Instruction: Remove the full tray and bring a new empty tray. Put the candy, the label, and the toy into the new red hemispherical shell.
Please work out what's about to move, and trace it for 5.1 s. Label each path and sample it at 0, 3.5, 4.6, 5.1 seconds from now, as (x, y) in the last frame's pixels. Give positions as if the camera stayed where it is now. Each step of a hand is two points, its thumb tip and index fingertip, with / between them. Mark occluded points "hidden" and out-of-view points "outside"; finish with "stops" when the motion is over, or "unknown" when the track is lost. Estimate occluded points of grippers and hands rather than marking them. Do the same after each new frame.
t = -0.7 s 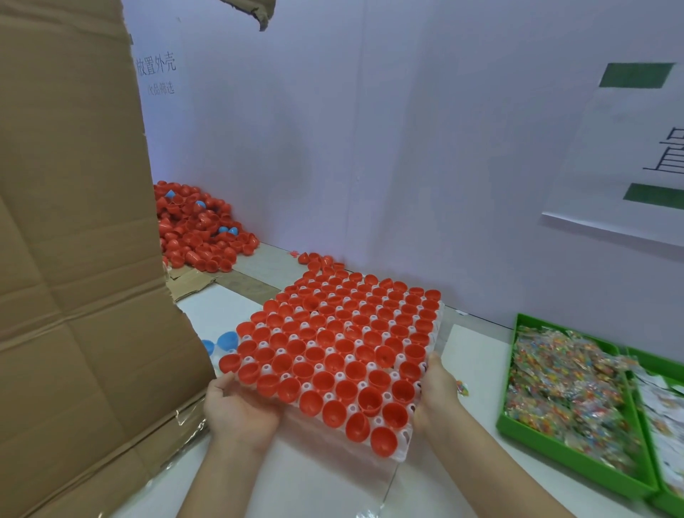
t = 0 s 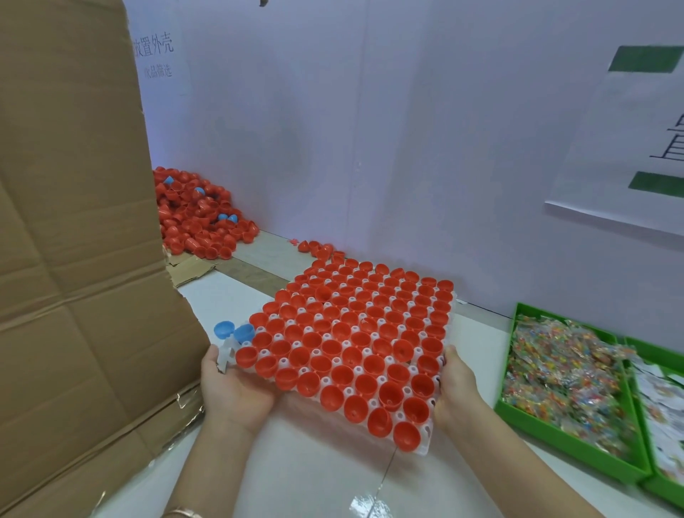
tray of red hemispherical shells: (348, 331) hidden hidden outside

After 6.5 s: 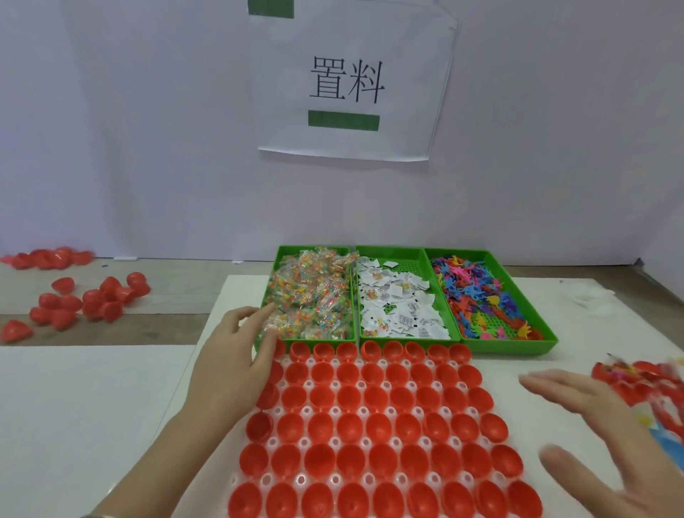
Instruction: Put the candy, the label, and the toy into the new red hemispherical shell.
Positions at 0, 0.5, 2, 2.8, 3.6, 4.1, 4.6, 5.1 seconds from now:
white paper label: hidden hidden (321, 289) (329, 288) (326, 282) (331, 286) (281, 307) (272, 341)
small red plastic toy: hidden hidden hidden hidden (331, 279) (330, 282) (281, 302) (271, 336)

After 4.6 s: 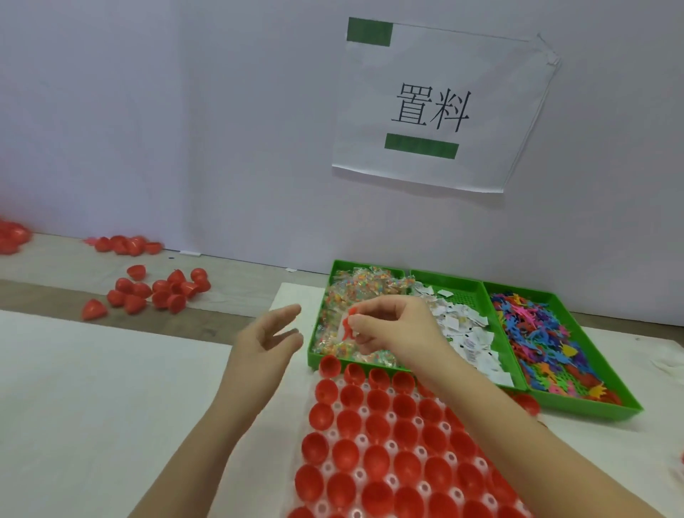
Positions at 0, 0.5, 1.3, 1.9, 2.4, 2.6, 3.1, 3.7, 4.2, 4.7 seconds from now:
white paper label: (347, 328) (329, 359) (332, 364) (332, 361) (332, 361) hidden hidden hidden hidden hidden
small red plastic toy: (348, 324) (329, 354) (330, 366) (330, 367) hidden hidden hidden hidden hidden hidden
clear candy packet: hidden hidden hidden hidden (368, 303) (374, 324) (383, 329) (392, 332) hidden hidden
white paper label: hidden hidden hidden hidden hidden hidden (456, 357) (403, 317) (398, 324) (396, 321)
left hand: (301, 335)/(306, 306) (319, 368)/(325, 358) (330, 374)/(328, 362) (305, 342)/(306, 337) (364, 308)/(364, 298) (367, 314)/(370, 310) (375, 327)/(385, 312) (389, 331)/(397, 319) (388, 329)/(400, 318) (392, 311)/(406, 320)
right hand: (349, 322)/(347, 317) (327, 352)/(326, 349) (360, 324)/(354, 313) (367, 347)/(357, 321) (369, 306)/(367, 314) (382, 319)/(381, 323) (455, 348)/(454, 354) (412, 320)/(414, 314) (414, 320)/(409, 319) (412, 331)/(409, 329)

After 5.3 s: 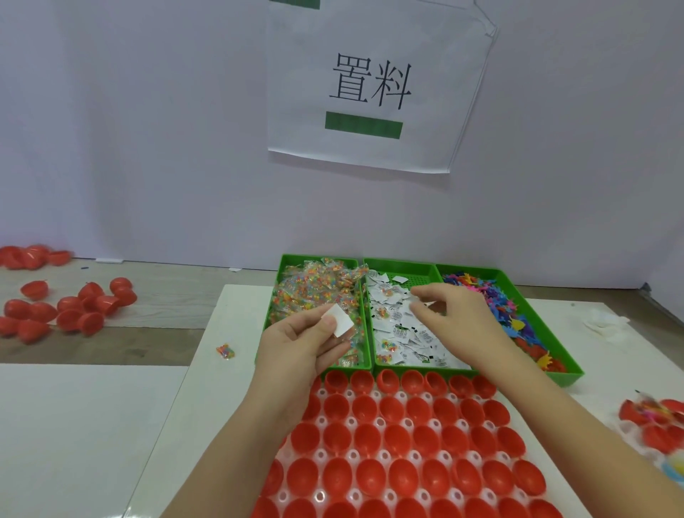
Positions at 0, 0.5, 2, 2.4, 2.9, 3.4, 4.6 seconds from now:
white paper label: (338, 320) (343, 329) (356, 325) (386, 340) (379, 346) (319, 329) hidden
small red plastic toy: hidden hidden (508, 315) (399, 345) (384, 350) (323, 326) (304, 379)
left hand: (334, 319)/(339, 307) (337, 327)/(340, 306) (355, 336)/(355, 313) (383, 345)/(381, 317) (385, 358)/(390, 325) (317, 332)/(256, 260) (312, 395)/(261, 317)
right hand: (407, 302)/(403, 291) (397, 306)/(388, 299) (497, 311)/(500, 314) (406, 335)/(396, 325) (379, 330)/(365, 308) (323, 336)/(320, 328) (303, 377)/(296, 371)

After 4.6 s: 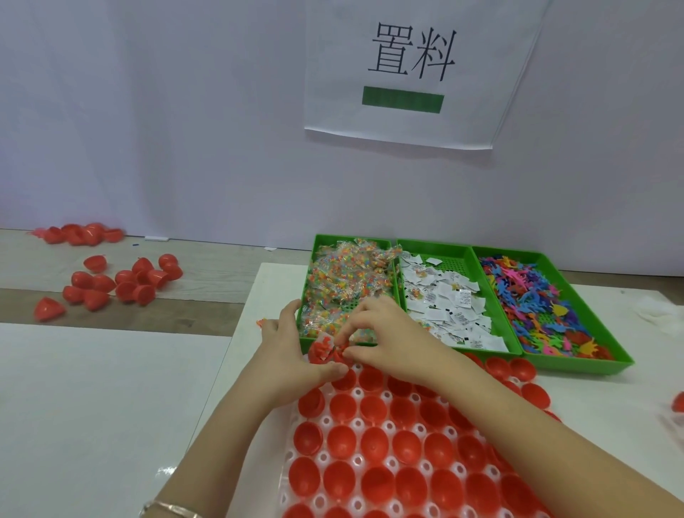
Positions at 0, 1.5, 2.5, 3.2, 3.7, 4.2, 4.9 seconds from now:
clear candy packet: hidden (365, 316) (519, 300) (529, 296) (532, 294) (507, 286) (498, 291)
white paper label: hidden hidden hidden (476, 297) (526, 298) (511, 294) (505, 294)
left hand: (348, 368)/(298, 293) (297, 333)/(290, 348) (436, 306)/(446, 298) (471, 291)/(465, 294) (552, 291)/(511, 285) (523, 277)/(502, 284) (529, 293)/(492, 292)
right hand: (340, 352)/(333, 345) (356, 323)/(355, 303) (514, 301)/(519, 286) (527, 298)/(536, 284) (549, 294)/(529, 281) (545, 333)/(545, 322) (556, 303)/(560, 291)

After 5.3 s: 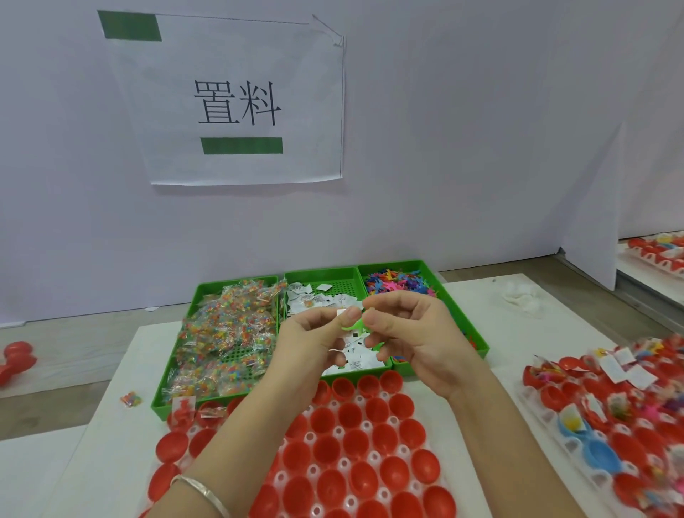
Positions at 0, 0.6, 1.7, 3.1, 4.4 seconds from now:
clear candy packet: (346, 312) (357, 309) (315, 345) hidden hidden
white paper label: (347, 315) (357, 307) (315, 343) hidden hidden
small green plastic toy: (356, 325) (354, 317) (314, 354) hidden (238, 409)
left hand: (361, 311)/(357, 320) (355, 302)/(367, 309) (310, 352)/(291, 307) (243, 426)/(168, 368) (236, 382)/(197, 331)
right hand: (365, 321)/(360, 308) (360, 316)/(352, 300) (318, 350)/(316, 338) (232, 400)/(229, 401) (400, 347)/(395, 334)

